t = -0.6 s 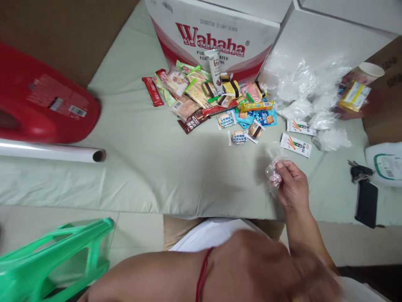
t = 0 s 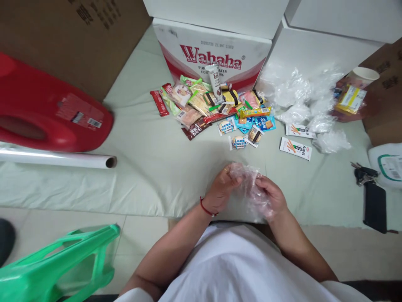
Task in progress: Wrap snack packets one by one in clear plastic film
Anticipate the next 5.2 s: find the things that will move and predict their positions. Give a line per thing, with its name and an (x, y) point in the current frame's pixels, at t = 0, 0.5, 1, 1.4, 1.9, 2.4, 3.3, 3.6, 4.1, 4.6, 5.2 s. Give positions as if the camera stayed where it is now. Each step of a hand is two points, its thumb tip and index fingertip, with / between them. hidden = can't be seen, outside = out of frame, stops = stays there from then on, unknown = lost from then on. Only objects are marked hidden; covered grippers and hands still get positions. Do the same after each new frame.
clear plastic film sheet: (250, 186) (240, 163) (241, 162) (240, 159) (232, 156) (233, 172) (232, 173) (232, 173) (231, 179) (233, 174) (231, 173)
left hand: (242, 176)/(240, 167) (225, 152)/(221, 158) (247, 191)/(245, 180) (241, 177)/(243, 180) (201, 156)/(196, 159) (200, 159)/(196, 157) (229, 174)/(229, 173) (228, 168)/(226, 170) (235, 165)/(228, 170) (208, 167)/(204, 170) (194, 173)/(186, 156)
right hand: (255, 181)/(250, 181) (259, 157)/(260, 162) (255, 158)/(259, 166) (246, 174)/(249, 169) (264, 177)/(266, 180) (288, 172)/(289, 173) (241, 155)/(241, 154) (238, 159)/(239, 162) (235, 174)/(230, 175) (247, 155)/(248, 156) (263, 165)/(264, 168)

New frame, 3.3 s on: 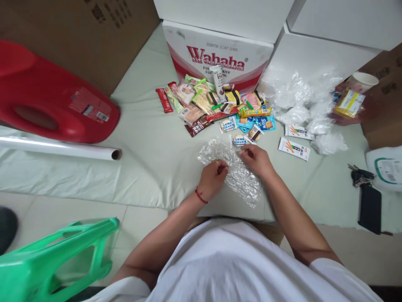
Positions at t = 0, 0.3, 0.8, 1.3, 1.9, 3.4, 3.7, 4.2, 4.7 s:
clear plastic film sheet: (231, 170) (231, 170) (229, 175) (232, 170) (230, 170) (232, 176) (228, 176) (218, 176) (215, 174)
left hand: (227, 171)/(228, 170) (227, 165)/(225, 167) (234, 161)/(227, 166) (208, 163)/(204, 165) (194, 168)/(187, 152) (216, 159)/(220, 153) (220, 168)/(223, 154) (204, 158)/(200, 142) (205, 158)/(200, 142)
right hand: (240, 153)/(241, 152) (237, 156)/(238, 159) (234, 169)/(228, 171) (246, 152)/(247, 154) (261, 163)/(262, 166) (199, 207)/(197, 189) (220, 204)/(212, 188) (264, 162)/(267, 153) (197, 104)/(193, 100)

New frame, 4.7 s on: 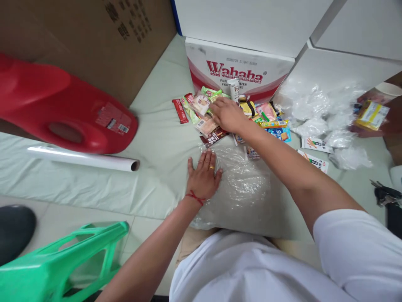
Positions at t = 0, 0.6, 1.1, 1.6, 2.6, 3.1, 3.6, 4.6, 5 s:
bunch of red and green snack sticks: (184, 110) (184, 110) (184, 110) (184, 110) (182, 110) (184, 107) hidden (236, 178) (232, 178)
right hand: (213, 116)/(209, 111) (219, 99)/(219, 97) (204, 101)/(210, 87) (230, 85)/(237, 97) (183, 116)/(190, 105) (183, 111)/(188, 104) unknown

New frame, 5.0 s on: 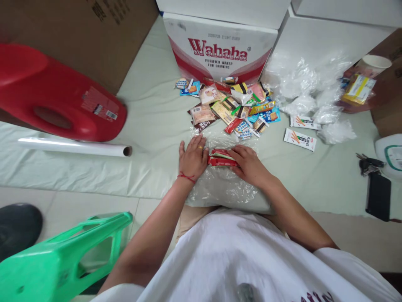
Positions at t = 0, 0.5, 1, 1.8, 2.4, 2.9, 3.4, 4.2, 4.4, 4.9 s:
left hand: (207, 149)/(208, 138) (204, 147)/(208, 140) (205, 147)/(208, 140) (198, 153)/(191, 134) (193, 154)/(197, 146) (172, 166)/(172, 156) (199, 183)/(211, 166) (185, 172)/(187, 174) (189, 158)/(187, 159) (197, 166)/(191, 156)
right hand: (230, 167)/(225, 151) (230, 164)/(223, 152) (239, 139)/(231, 133) (226, 142)/(225, 145) (224, 176)/(208, 167) (224, 181)/(212, 175) (225, 181)/(216, 179) stops

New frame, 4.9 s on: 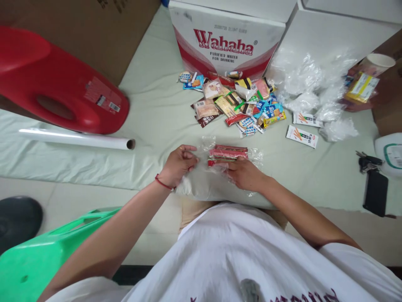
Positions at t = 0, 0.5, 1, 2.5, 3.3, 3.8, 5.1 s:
left hand: (201, 160)/(195, 150) (192, 159)/(187, 138) (196, 162)/(211, 139) (208, 163)/(214, 165) (206, 170)/(208, 163) (196, 152)/(196, 158) (232, 163)/(236, 149)
right hand: (227, 174)/(218, 174) (227, 174)/(217, 174) (227, 174)/(216, 173) (232, 158)/(227, 155) (228, 153)/(224, 152) (228, 151)/(227, 152) (248, 146)/(251, 147)

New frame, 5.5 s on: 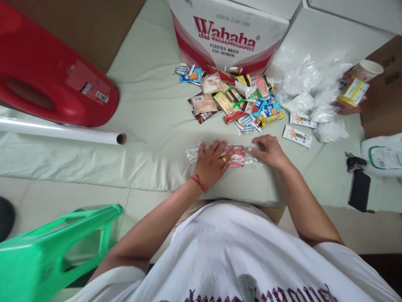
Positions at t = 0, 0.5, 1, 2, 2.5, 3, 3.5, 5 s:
clear plastic film sheet: (226, 156) (225, 156) (219, 155) (215, 155) (223, 153) (220, 154) (219, 154) (247, 154)
bunch of red and green snack sticks: (228, 156) (228, 156) (223, 155) (219, 155) (223, 153) (220, 154) (219, 154) (248, 154)
left hand: (230, 161)/(235, 150) (229, 162)/(236, 151) (222, 160)/(227, 149) (196, 147)/(193, 150) (223, 163)/(222, 151) (237, 172)/(235, 150) (225, 169)/(230, 149) (254, 148)/(249, 143)
right hand: (252, 147)/(255, 147) (248, 153)/(254, 156) (227, 152)/(226, 149) (221, 165)/(217, 149) (225, 173)/(222, 148) (234, 169)/(241, 141) (230, 155)/(222, 140) (251, 160)/(245, 158)

